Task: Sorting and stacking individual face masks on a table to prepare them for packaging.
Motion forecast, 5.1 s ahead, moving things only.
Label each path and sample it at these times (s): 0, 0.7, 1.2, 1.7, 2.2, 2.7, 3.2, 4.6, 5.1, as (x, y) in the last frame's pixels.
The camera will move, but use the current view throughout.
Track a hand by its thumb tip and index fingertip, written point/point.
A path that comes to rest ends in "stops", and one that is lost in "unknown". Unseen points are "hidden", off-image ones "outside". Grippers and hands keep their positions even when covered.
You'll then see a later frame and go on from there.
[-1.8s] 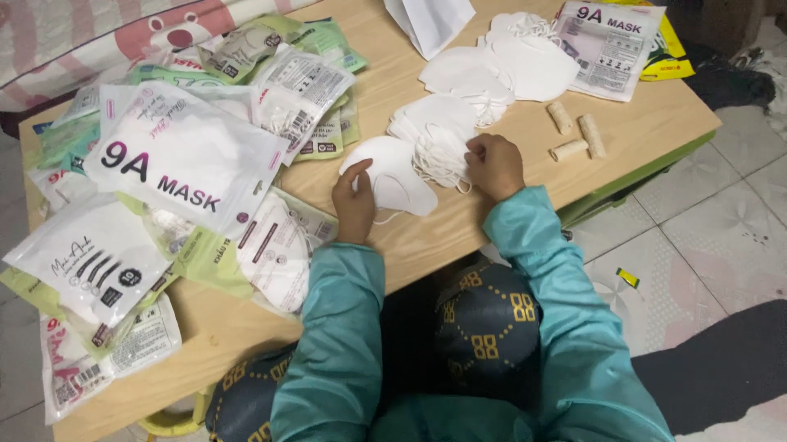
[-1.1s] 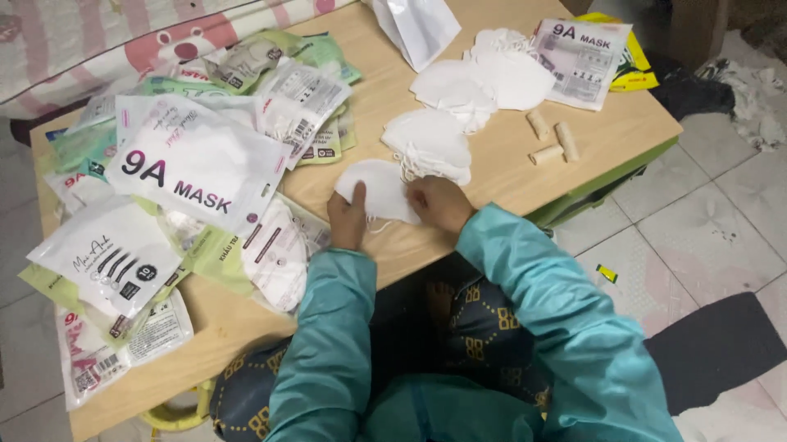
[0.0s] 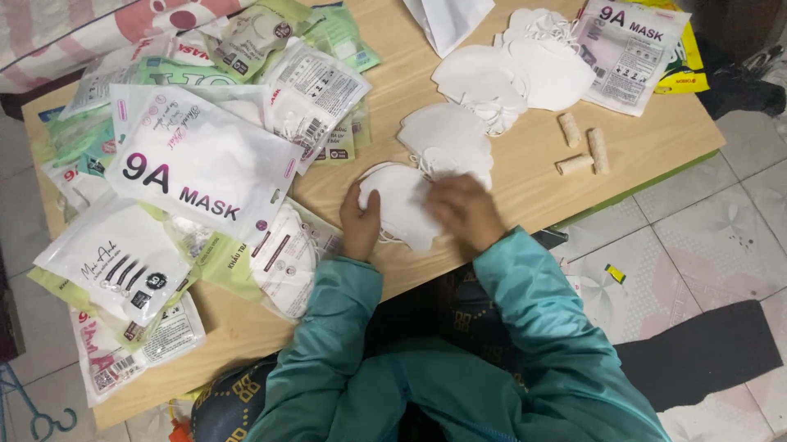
white folded face mask: (446, 138) (442, 141) (419, 185) (410, 191) hidden hidden hidden hidden hidden
white folded face mask: hidden hidden hidden (445, 131) (447, 173) (404, 200) hidden hidden hidden
right hand: (429, 206)/(425, 196) (463, 169)/(461, 161) (422, 213)/(418, 209) (447, 167)/(443, 165) (485, 146)/(482, 144) (448, 165)/(454, 143) (460, 156)/(460, 149) (404, 211)/(395, 212) (450, 171)/(452, 163)

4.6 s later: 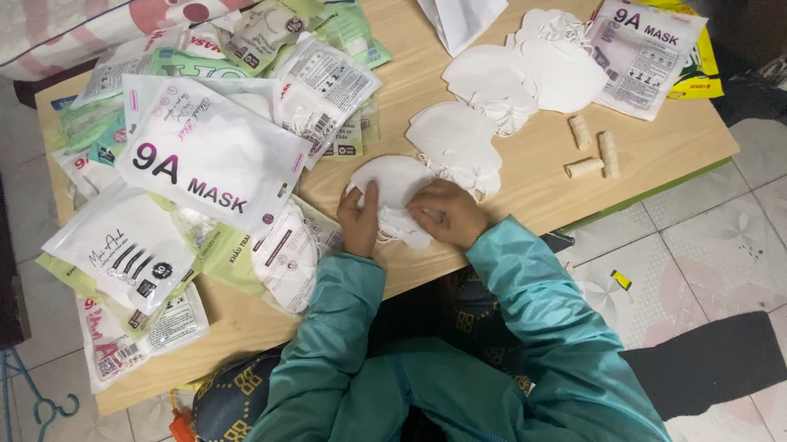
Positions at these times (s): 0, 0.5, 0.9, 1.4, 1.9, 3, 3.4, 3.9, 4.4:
white folded face mask: hidden hidden hidden hidden hidden (451, 137) (452, 139) (459, 130) (399, 175)
left hand: (373, 184)/(377, 183) (371, 192)/(367, 173) (371, 194)/(377, 182) (371, 192)/(375, 183) (372, 191)/(356, 170) (373, 188)/(362, 172) (374, 190)/(377, 180) (375, 190)/(378, 181) (364, 186)/(377, 188)
right hand: (413, 210)/(404, 210) (460, 170)/(462, 163) (439, 160)/(447, 143) (434, 154)/(436, 152) (451, 145)/(462, 127) (463, 142)/(474, 129) (479, 137)/(489, 128) (497, 123)/(497, 115) (431, 156)/(430, 160)

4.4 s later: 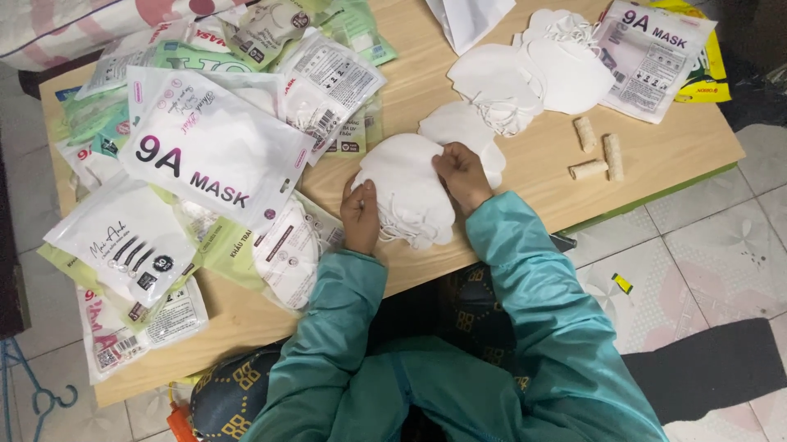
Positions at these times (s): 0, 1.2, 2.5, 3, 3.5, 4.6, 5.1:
white folded face mask: (461, 133) (455, 140) (460, 122) (401, 178) (406, 194) hidden hidden
white folded face mask: hidden hidden hidden (459, 133) (453, 138) (433, 138) (409, 184)
left hand: (369, 184)/(382, 187) (377, 189)/(382, 178) (380, 188)/(375, 183) (378, 186)/(372, 174) (385, 193)/(378, 175) (370, 183)/(372, 169) (384, 189)/(377, 174)
right hand: (437, 156)/(436, 160) (477, 143)/(490, 128) (490, 132)/(494, 130) (434, 175)/(437, 168) (469, 157)/(483, 140) (461, 144)/(465, 141) (434, 160)/(441, 144)

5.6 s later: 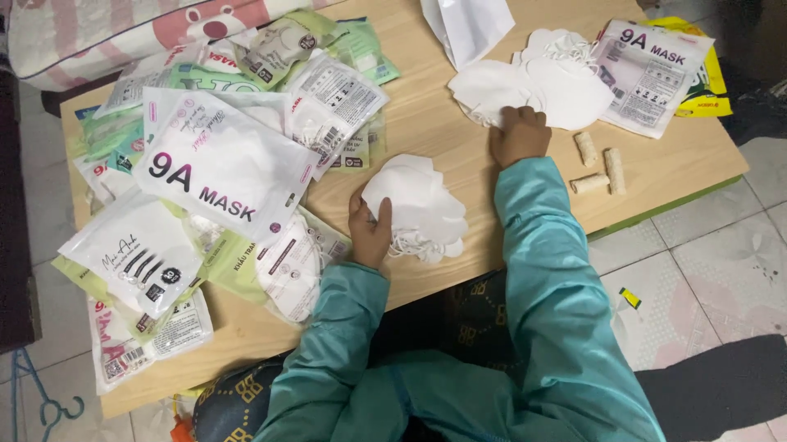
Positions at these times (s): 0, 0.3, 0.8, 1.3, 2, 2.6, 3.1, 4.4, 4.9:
white folded face mask: (492, 90) (492, 119) (490, 132) (506, 101) (421, 202) (421, 202) hidden hidden hidden
white folded face mask: hidden hidden hidden hidden (490, 139) (497, 117) (425, 200) hidden hidden
white folded face mask: hidden hidden hidden hidden hidden hidden (493, 141) (438, 133) (400, 199)
left hand: (388, 200)/(382, 188) (388, 199)/(383, 187) (389, 201)/(381, 187) (379, 200)/(376, 186) (397, 204)/(399, 188) (397, 206)/(400, 192) (402, 201)/(386, 185) (376, 203)/(399, 201) (388, 200)/(376, 193)
right hand: (491, 129)/(505, 112) (499, 163)/(506, 149) (507, 152)/(526, 140) (531, 138)/(533, 134) (507, 161)/(529, 146) (527, 139)/(530, 137) (459, 179)/(462, 181) (480, 163)/(473, 158) (590, 244)/(605, 243)

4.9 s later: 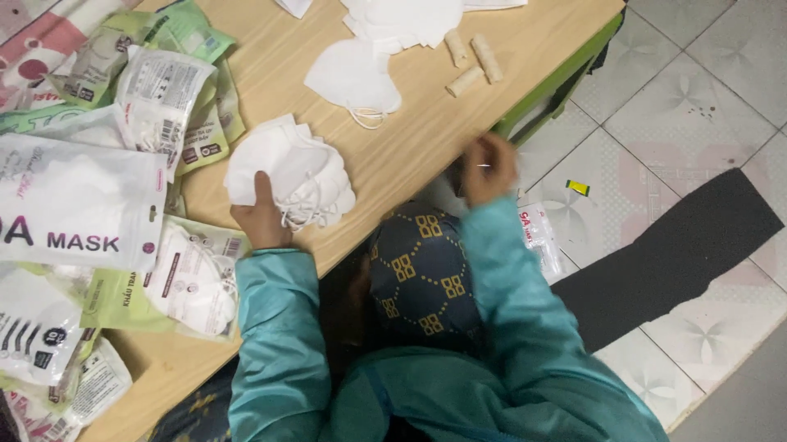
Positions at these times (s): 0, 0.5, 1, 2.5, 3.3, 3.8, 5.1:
white folded face mask: (283, 167) (287, 172) (288, 171) (298, 165) (298, 171) stops
left hand: (261, 170)/(251, 169) (267, 175)/(255, 172) (266, 173)/(254, 169) (273, 183)/(258, 164) (270, 182)/(251, 168) (270, 185)/(251, 171) (272, 192)/(252, 177)
right hand: (475, 139)/(487, 132) (459, 183)/(508, 174) (462, 173)/(504, 167) (400, 129)/(416, 110) (462, 177)/(506, 170) (469, 180)/(510, 171) (469, 193)/(513, 190)

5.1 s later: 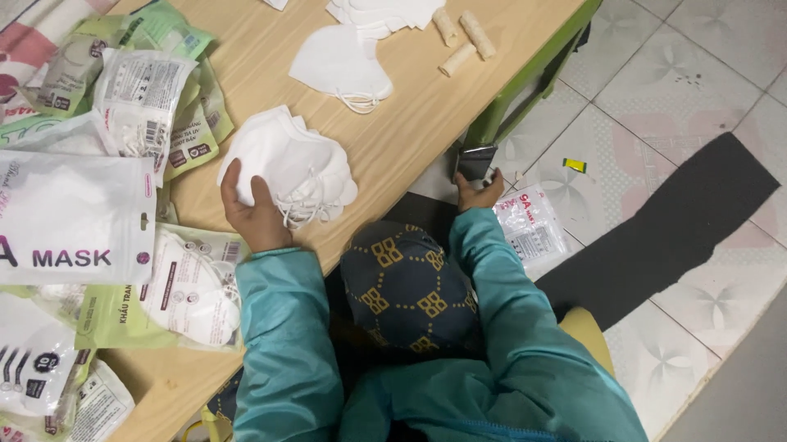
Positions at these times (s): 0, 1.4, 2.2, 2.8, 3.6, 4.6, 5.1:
white folded face mask: (339, 64) (339, 64) (339, 64) (331, 68) (264, 157) (252, 162) (280, 163)
white folded face mask: hidden hidden hidden hidden (320, 71) (338, 75) (332, 53)
left hand: (254, 178)/(232, 163) (258, 175)/(236, 161) (260, 173)/(266, 167) (256, 176)/(250, 166) (242, 179)/(232, 169) (218, 184)/(215, 179) (238, 171)/(227, 157)
right hand: (457, 172)/(501, 165) (442, 167)/(489, 160) (343, 116)/(345, 93) (360, 86)/(360, 86) (346, 104)/(336, 73) (380, 85)/(384, 52) (350, 47)/(356, 39)

